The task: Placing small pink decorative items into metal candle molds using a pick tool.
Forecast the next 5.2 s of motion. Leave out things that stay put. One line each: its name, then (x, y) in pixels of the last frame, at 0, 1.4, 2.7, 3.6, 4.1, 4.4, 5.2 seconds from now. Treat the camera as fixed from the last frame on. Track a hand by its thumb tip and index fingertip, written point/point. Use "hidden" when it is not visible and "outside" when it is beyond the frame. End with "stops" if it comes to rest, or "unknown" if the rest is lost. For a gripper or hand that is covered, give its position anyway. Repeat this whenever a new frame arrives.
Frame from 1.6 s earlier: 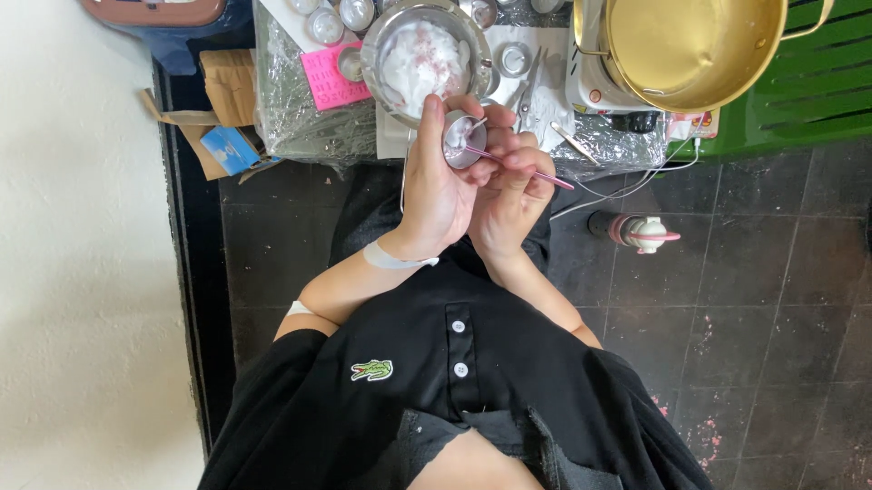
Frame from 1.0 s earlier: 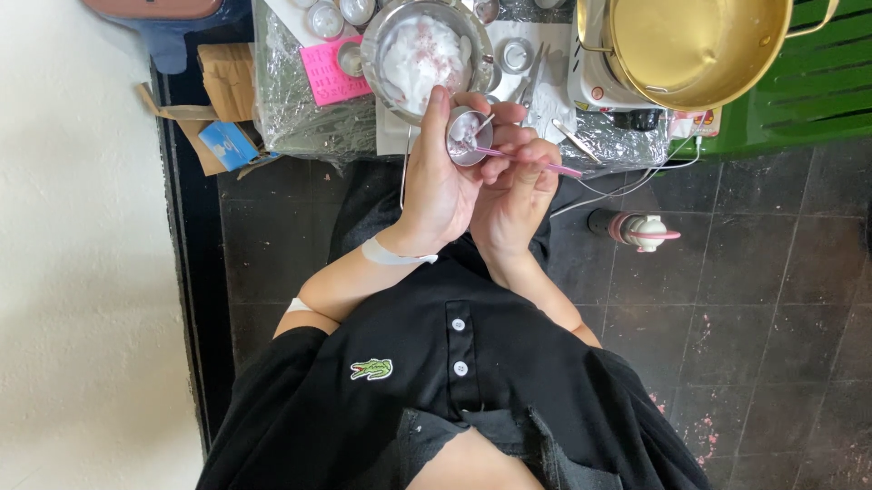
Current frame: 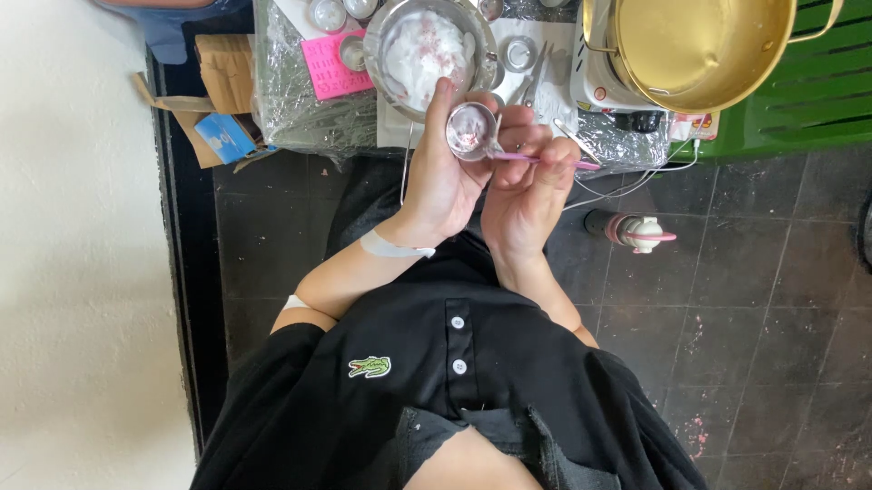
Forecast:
small round metal candle mold: (471, 131) (416, 108) (384, 98) (390, 101) (388, 102) (396, 102) (419, 76)
pink tweezers: (542, 161) hidden (488, 83) (503, 80) (490, 82) (510, 81) (506, 99)
short white candle wick: (496, 128) hidden (424, 68) (439, 77) (432, 71) (437, 81) hidden
left hand: (434, 85)/(489, 105) (455, 110)/(453, 99) (416, 82)/(416, 68) (426, 86)/(425, 71) (423, 85)/(422, 64) (436, 92)/(424, 54) (395, 15)/(447, 58)
right hand: (564, 155)/(548, 155) (540, 125)/(523, 134) (465, 85)/(484, 89) (446, 84)/(487, 88) (457, 88)/(482, 92) (450, 88)/(494, 89) unknown

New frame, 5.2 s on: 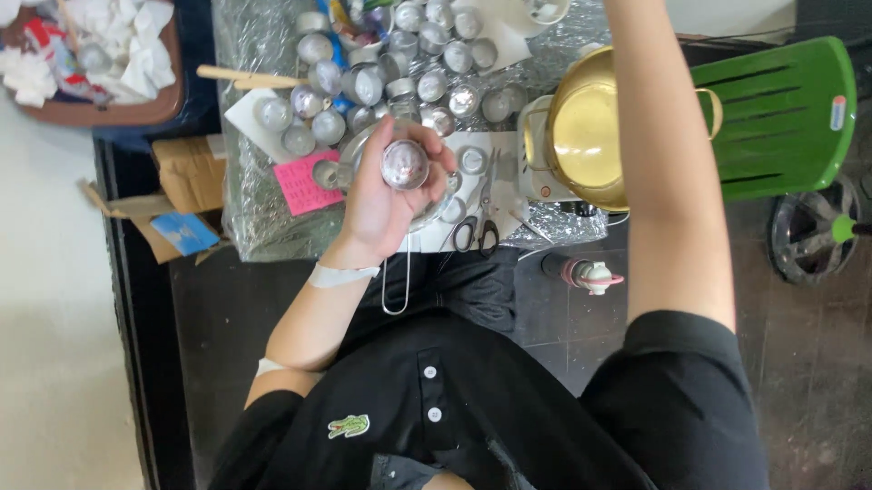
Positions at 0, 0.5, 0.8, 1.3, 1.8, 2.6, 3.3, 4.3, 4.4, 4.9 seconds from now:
small round metal candle mold: (405, 165) (415, 159) (414, 171) (392, 159) (357, 144) (394, 172) (399, 181) (412, 190) (413, 189) (419, 186)
pink tweezers: (481, 184) (482, 202) (430, 196) (494, 162) (453, 136) (482, 208) (464, 215) (474, 178) stops
left hand: (383, 117)/(428, 150) (379, 115)/(445, 136) (380, 134)/(444, 140) (352, 121)/(416, 126) (321, 107)/(381, 102) (354, 133)/(420, 131) (363, 145)/(429, 145) (382, 147)/(450, 154) (384, 146)/(452, 154) (393, 145)/(460, 155)

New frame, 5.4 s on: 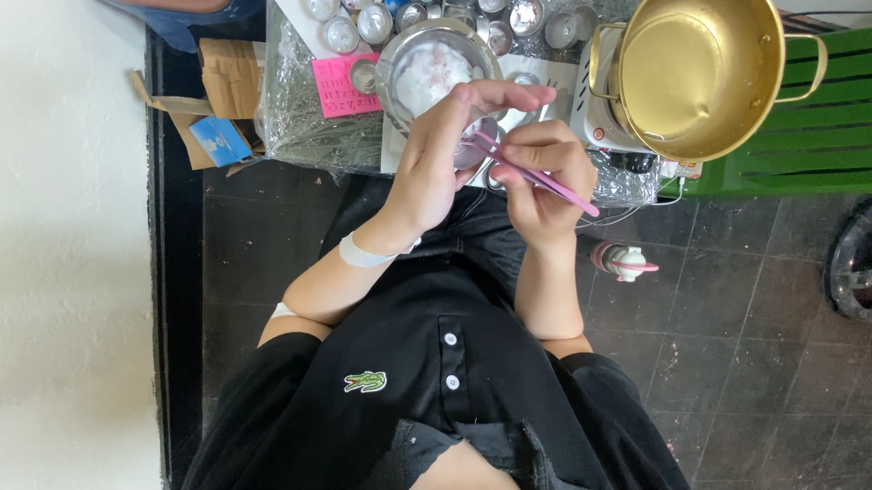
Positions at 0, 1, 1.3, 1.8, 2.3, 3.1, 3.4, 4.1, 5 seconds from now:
small round metal candle mold: (476, 143) (483, 148) (483, 149) (479, 149) (477, 139) (489, 126) (491, 128) (464, 112) (426, 101)
pink tweezers: (538, 177) (553, 174) (548, 175) (553, 149) (578, 169) (552, 136) (559, 116) (564, 109) (587, 76)
left hand: (453, 87)/(525, 105) (463, 87)/(541, 109) (462, 85)/(537, 117) (462, 87)/(542, 103) (458, 82)/(540, 90) (475, 100)/(524, 73) (480, 105)/(519, 55) (448, 76)/(501, 45) (399, 52)/(470, 55)
right hand: (491, 165)/(520, 151) (511, 160)/(533, 153) (509, 155)/(526, 156) (521, 142)/(526, 148) (570, 160)/(550, 147) (481, 140)/(526, 172) (482, 129)/(532, 150) (503, 120)/(536, 136) (522, 68)/(561, 94)

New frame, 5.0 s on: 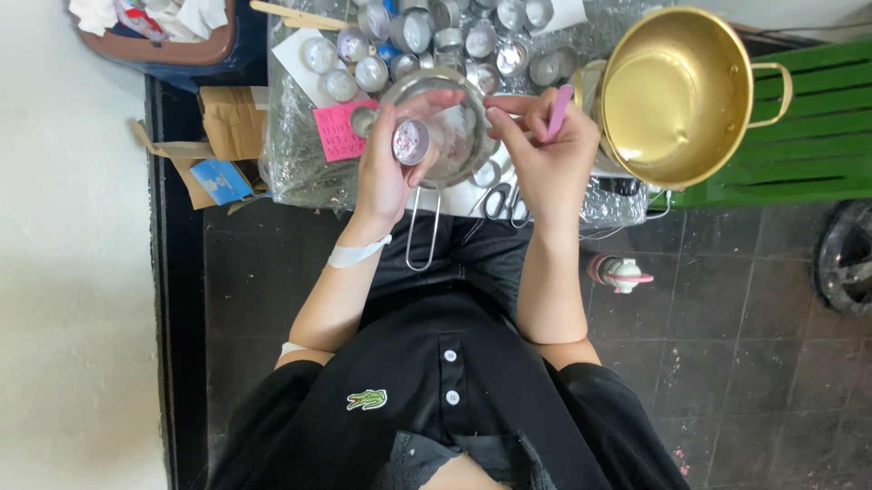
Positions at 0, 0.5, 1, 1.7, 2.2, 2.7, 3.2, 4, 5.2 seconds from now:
small round metal candle mold: (411, 142) (380, 115) (367, 82) (414, 127) (439, 152) (443, 164) (448, 159) (488, 134) (497, 133)
pink tweezers: (557, 114) hidden hidden (486, 165) (484, 189) (484, 211) (512, 219) (571, 165) (571, 169)
left hand: (384, 100)/(450, 98) (349, 75)/(415, 71) (335, 29)/(411, 40) (384, 97)/(439, 69) (415, 135)/(469, 98) (412, 143)/(474, 112) (413, 136)/(483, 103) (506, 148)/(483, 106) (509, 149)/(470, 123)

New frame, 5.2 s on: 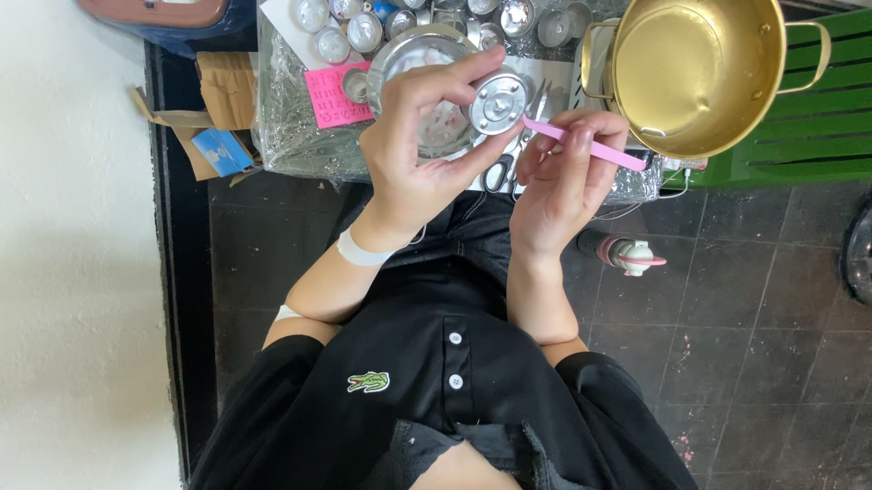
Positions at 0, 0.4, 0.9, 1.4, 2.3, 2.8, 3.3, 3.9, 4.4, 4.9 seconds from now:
small round metal candle mold: (499, 102) (498, 106) (500, 120) (511, 137) (497, 114) (507, 124) (494, 123) (490, 129) (498, 123) (524, 140)
pink tweezers: (583, 143) (584, 149) (586, 160) (579, 143) (614, 218) (611, 219) (591, 227) (540, 189) (545, 187) (606, 201)
left hand: (512, 120)/(468, 90) (514, 132)/(451, 79) (514, 147)/(442, 89) (530, 171)/(459, 90) (449, 100)/(532, 96) (456, 119)/(530, 100) (451, 100)/(540, 118) (453, 96)/(531, 102) (454, 98)/(532, 110) (478, 119)/(551, 114)
right hand: (588, 128)/(579, 128) (589, 137)/(580, 137) (595, 148)/(582, 150) (576, 137)/(567, 124) (607, 212)/(620, 184) (601, 202)/(617, 181) (571, 231)/(604, 199) (489, 166)/(524, 160) (512, 163)/(543, 167) (596, 178)/(607, 180)

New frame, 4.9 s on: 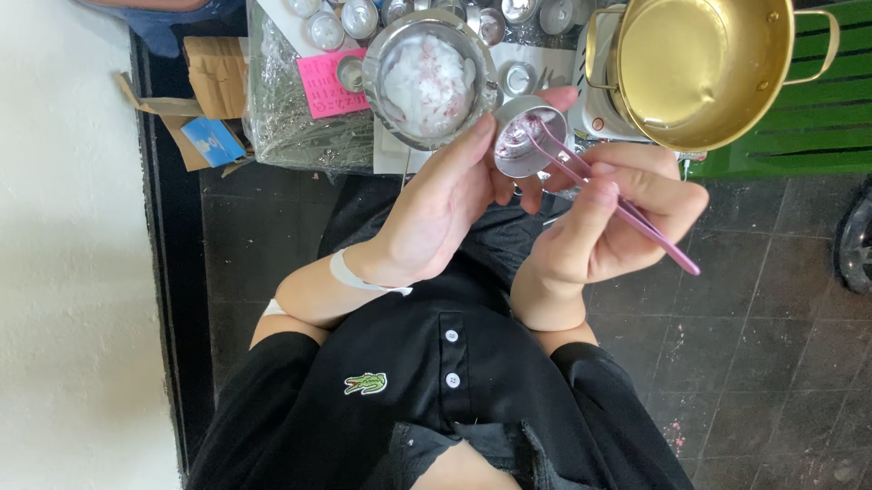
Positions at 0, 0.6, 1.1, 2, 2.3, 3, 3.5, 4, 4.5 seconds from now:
small round metal candle mold: (529, 136) (540, 123) (528, 129) (530, 138) (505, 136) (436, 86) (440, 111) (454, 112) (470, 117)
pink tweezers: (613, 201) (621, 156) (602, 120) (613, 133) (584, 155) (536, 139) (519, 170) (493, 138) (511, 143)
left hand: (481, 114)/(557, 108) (535, 162)/(526, 113) (544, 169)/(519, 136) (536, 179)/(512, 133) (480, 164)/(507, 89) (405, 57)/(463, 80) (416, 77)/(463, 106) (421, 75)/(477, 95) (436, 78)/(499, 106)
right hand: (604, 178)/(615, 179) (616, 145)/(603, 144) (601, 119)/(564, 142) (604, 136)/(576, 132) (581, 151)/(570, 141) (541, 151)/(556, 139) (516, 165)/(527, 153) (493, 136)/(500, 127) (512, 139)/(517, 132)

